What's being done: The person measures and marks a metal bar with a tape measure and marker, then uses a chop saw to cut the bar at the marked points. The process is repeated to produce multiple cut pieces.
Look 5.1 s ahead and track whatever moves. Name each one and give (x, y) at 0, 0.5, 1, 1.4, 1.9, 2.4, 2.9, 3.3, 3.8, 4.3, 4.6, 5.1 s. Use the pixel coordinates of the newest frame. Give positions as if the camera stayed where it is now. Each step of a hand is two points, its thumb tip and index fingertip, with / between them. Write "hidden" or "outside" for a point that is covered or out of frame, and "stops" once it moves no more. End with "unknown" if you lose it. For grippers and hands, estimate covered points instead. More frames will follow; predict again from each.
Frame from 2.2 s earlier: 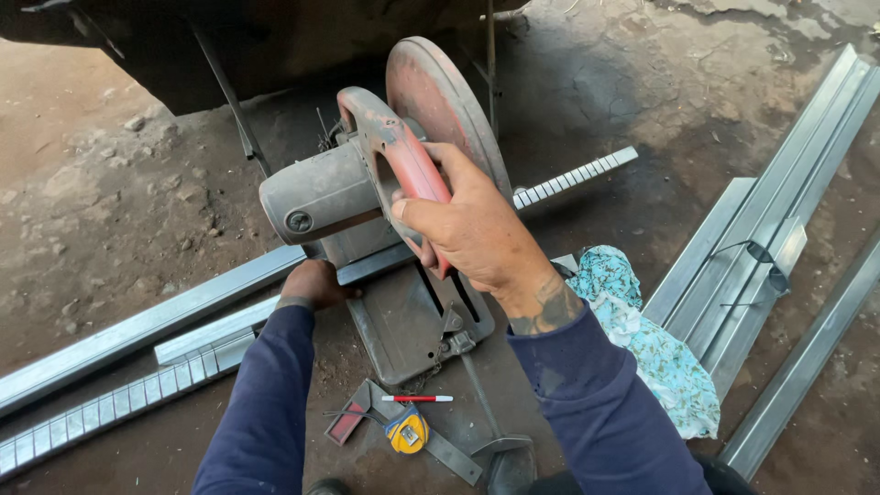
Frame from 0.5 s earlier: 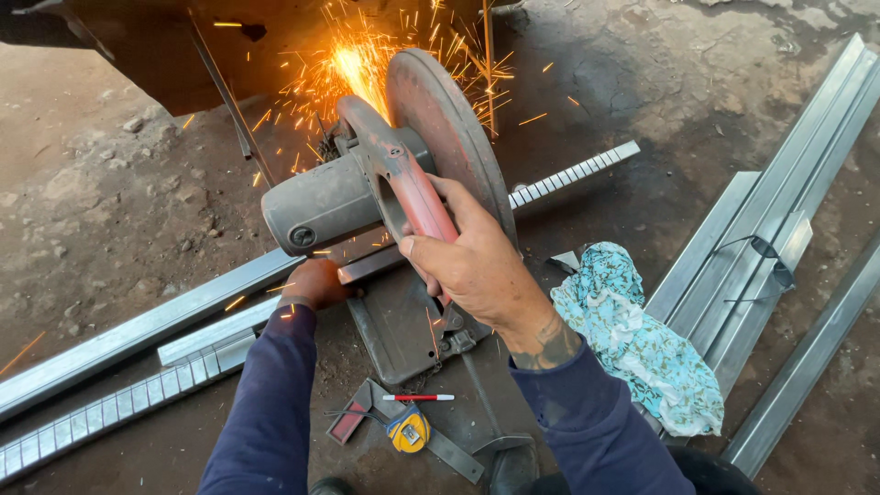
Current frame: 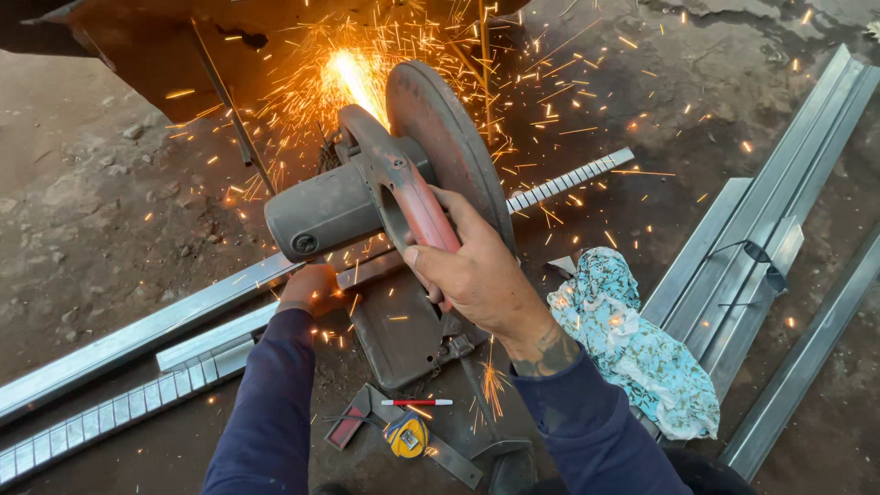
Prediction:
red and grey chop saw head: (396, 183) (400, 188) (388, 164) (372, 141) (376, 145) (378, 149) (403, 164) (416, 180) (407, 200) stops
partly notched square metal bar: (396, 260) (392, 261) (393, 258) (394, 264) (401, 281) (414, 299) (433, 311) (567, 336) (567, 336) (417, 308) (413, 317) (418, 289)
left hand: (352, 298)/(334, 286) (353, 299)/(334, 286) (360, 293)/(331, 289) (358, 312)/(329, 299) (354, 323)/(330, 307) (348, 336)/(328, 318) (350, 329)/(336, 308) (343, 325)/(337, 282) (349, 298)/(334, 265) (361, 335)/(354, 311) (361, 365)/(353, 332) (371, 337)/(365, 302)
right hand: (408, 253)/(414, 193) (415, 266)/(423, 203) (395, 218)/(407, 158) (373, 126)/(404, 88) (377, 128)/(399, 100) (382, 121)/(414, 104) (425, 191)/(445, 138) (461, 323)/(457, 271) (442, 315)/(441, 268) (398, 371)/(388, 348) (403, 403)/(397, 387) (419, 404)/(416, 401)

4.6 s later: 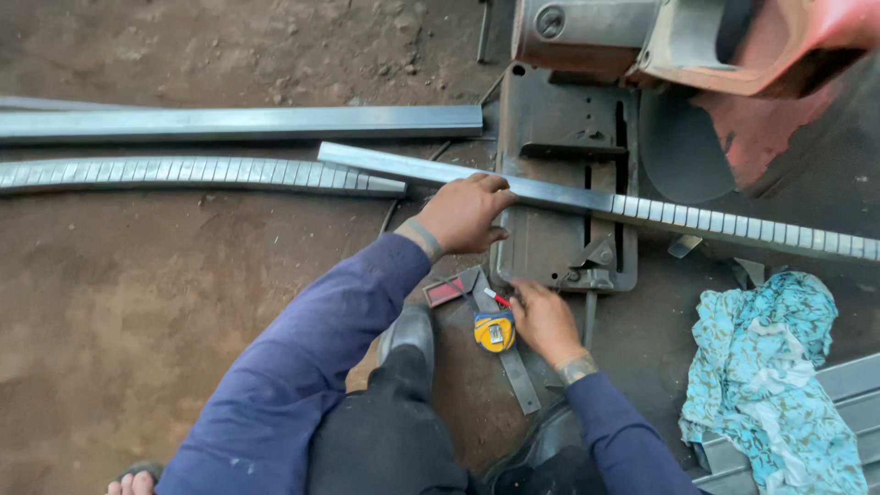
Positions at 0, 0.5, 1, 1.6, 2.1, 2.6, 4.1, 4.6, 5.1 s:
partly notched square metal bar: (602, 203) (604, 189) (591, 191) stops
yellow and blue tape measure: (494, 331) (494, 331) (489, 337) (506, 234) (487, 232) (440, 203) (500, 184) (502, 190) (506, 193)
red marker pen: (502, 300) (502, 306) (504, 338) (551, 231) (552, 246) (578, 251) (523, 283) (524, 283) (539, 261)
small white marker cap: (490, 293) (493, 295) (472, 329) (552, 210) (566, 207) (539, 247) (519, 269) (515, 267) (511, 251)
left hand: (502, 236)/(511, 201) (519, 220)/(531, 183) (532, 213)/(541, 183) (536, 193)/(541, 214) (500, 248)/(499, 230) (453, 212)/(466, 195) (512, 199)/(511, 186) (515, 199)/(516, 191) (521, 203)/(518, 191)
right hand: (510, 299)/(511, 283) (516, 313)/(514, 309) (489, 348)/(484, 312) (509, 215)/(519, 244) (522, 226)/(537, 231) (607, 232)/(571, 235) (523, 280)/(529, 297) (498, 281)/(535, 273) (540, 272)/(551, 245)

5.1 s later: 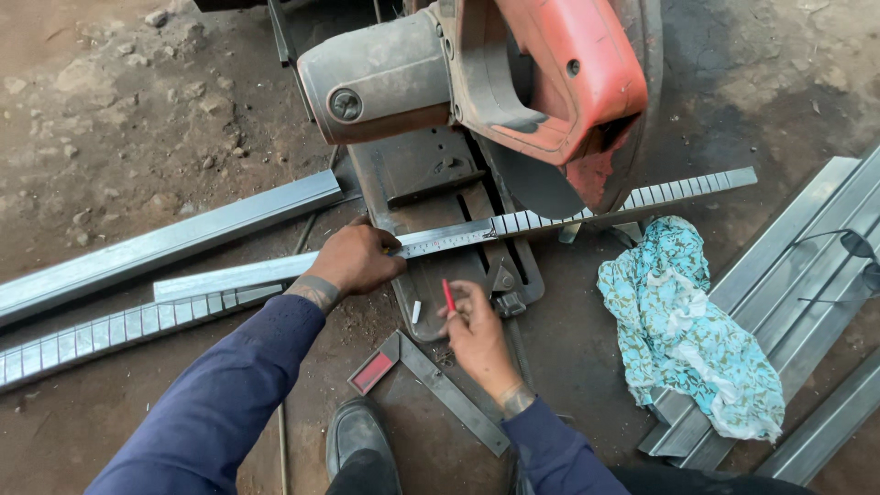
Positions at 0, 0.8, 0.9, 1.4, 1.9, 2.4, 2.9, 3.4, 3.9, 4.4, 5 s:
yellow and blue tape measure: (389, 250) (376, 257) (377, 257) (377, 257) (378, 257) (377, 258) (381, 258) (381, 258) (379, 258) (372, 258) (366, 259)
red marker pen: (450, 300) (538, 251) (534, 243) (519, 236) (518, 236) (515, 234) (514, 242) (508, 241) (504, 239) (507, 237) (497, 238)
left hand: (406, 261)/(400, 245) (385, 271)/(391, 253) (385, 274)/(390, 254) (388, 274)/(388, 252) (389, 273)/(389, 252) (390, 271)/(387, 251) (391, 274)/(389, 252) (391, 274)/(389, 253) (392, 272)/(388, 252) (382, 274)/(385, 251) (375, 273)/(377, 254)
right hand: (454, 320)/(454, 288) (530, 247)/(522, 242) (525, 241)/(518, 235) (509, 234)/(507, 232) (510, 232)/(505, 231) (506, 233)/(503, 230) (503, 235)/(502, 227) (493, 239)/(491, 232) (490, 240)/(488, 235) (493, 230)/(490, 227) (479, 240)/(478, 233)

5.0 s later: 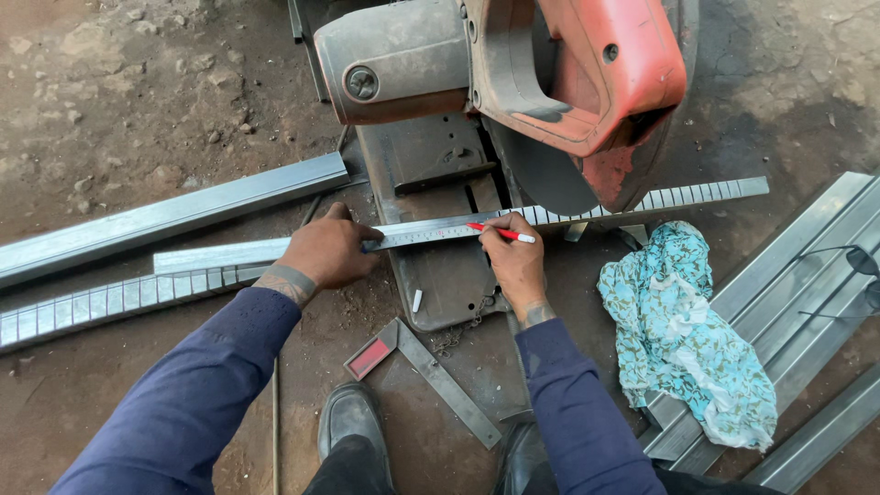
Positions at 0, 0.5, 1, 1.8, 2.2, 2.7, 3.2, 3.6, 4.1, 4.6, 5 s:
red marker pen: (502, 232) (499, 229) (504, 230) (489, 230) (487, 225) (478, 224) (477, 225) (476, 221) (465, 224) stops
right hand: (484, 233)/(483, 226) (482, 231)/(481, 225) (489, 224)/(487, 219) (473, 230)/(471, 222) (470, 228)/(468, 222) (463, 223)/(459, 216) (460, 228)/(457, 224) (459, 220)/(456, 215) (448, 228)/(446, 223) stops

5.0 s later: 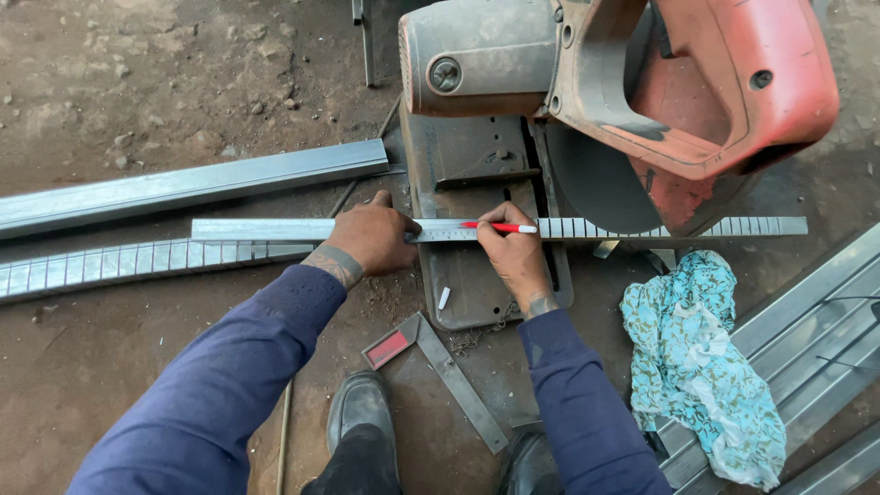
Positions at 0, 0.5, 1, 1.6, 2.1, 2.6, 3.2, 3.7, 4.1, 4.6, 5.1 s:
yellow and blue tape measure: (408, 237) (409, 237) (408, 237) (398, 236) (396, 235) (394, 236) (392, 237) (391, 236) (389, 236) (378, 235) (378, 237)
red marker pen: (500, 227) (493, 226) (495, 222) (479, 227) (479, 224) (476, 223) (478, 221) (467, 225) (466, 225) (476, 211) (460, 223)
left hand: (419, 252)/(415, 235) (418, 252)/(415, 234) (414, 250)/(412, 232) (405, 250)/(406, 231) (401, 251)/(403, 231) (401, 250)/(400, 231) (401, 249)/(399, 233) (399, 249)/(397, 232) (397, 249)/(396, 231) (387, 249)/(386, 232) (387, 250)/(385, 233)
right hand: (485, 225)/(482, 220) (475, 228)/(472, 223) (477, 218)/(476, 213) (463, 228)/(461, 223) (461, 228)/(460, 223) (459, 220)/(458, 215) (459, 220)/(457, 216) (450, 227)/(448, 222) (449, 227)/(447, 222) (455, 207)/(451, 200) (443, 225)/(438, 218)

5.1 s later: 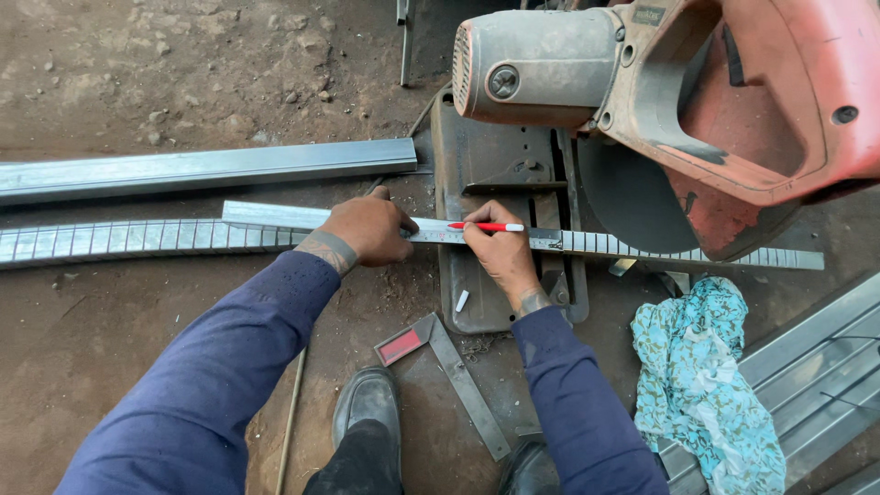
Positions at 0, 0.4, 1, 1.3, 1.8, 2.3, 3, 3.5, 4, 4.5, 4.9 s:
yellow and blue tape measure: (404, 234) (403, 232) (398, 231) (396, 232) (393, 231) (390, 231) (385, 229) (385, 230) (360, 227) (327, 226) (331, 229)
red marker pen: (487, 227) (480, 228) (478, 223) (472, 226) (466, 226) (469, 222) (455, 226) (452, 225) (415, 214) (354, 214) (354, 216)
left hand: (413, 247)/(411, 230) (412, 247)/(410, 231) (409, 246)/(404, 228) (406, 245)/(403, 229) (402, 245)/(400, 227) (397, 245)/(397, 227) (394, 242)/(393, 226) (393, 242)/(392, 226) (366, 239)/(370, 223) (346, 241)/(343, 225) (348, 240)/(338, 228)
right hand: (469, 227)/(465, 220) (461, 229)/(459, 224) (461, 221)/(458, 215) (454, 225)/(451, 219) (447, 227)/(446, 221) (450, 218)/(448, 212) (435, 228)/(434, 223) (431, 228)/(430, 223) (396, 243)/(397, 195) (357, 240)/(346, 211) (359, 229)/(350, 215)

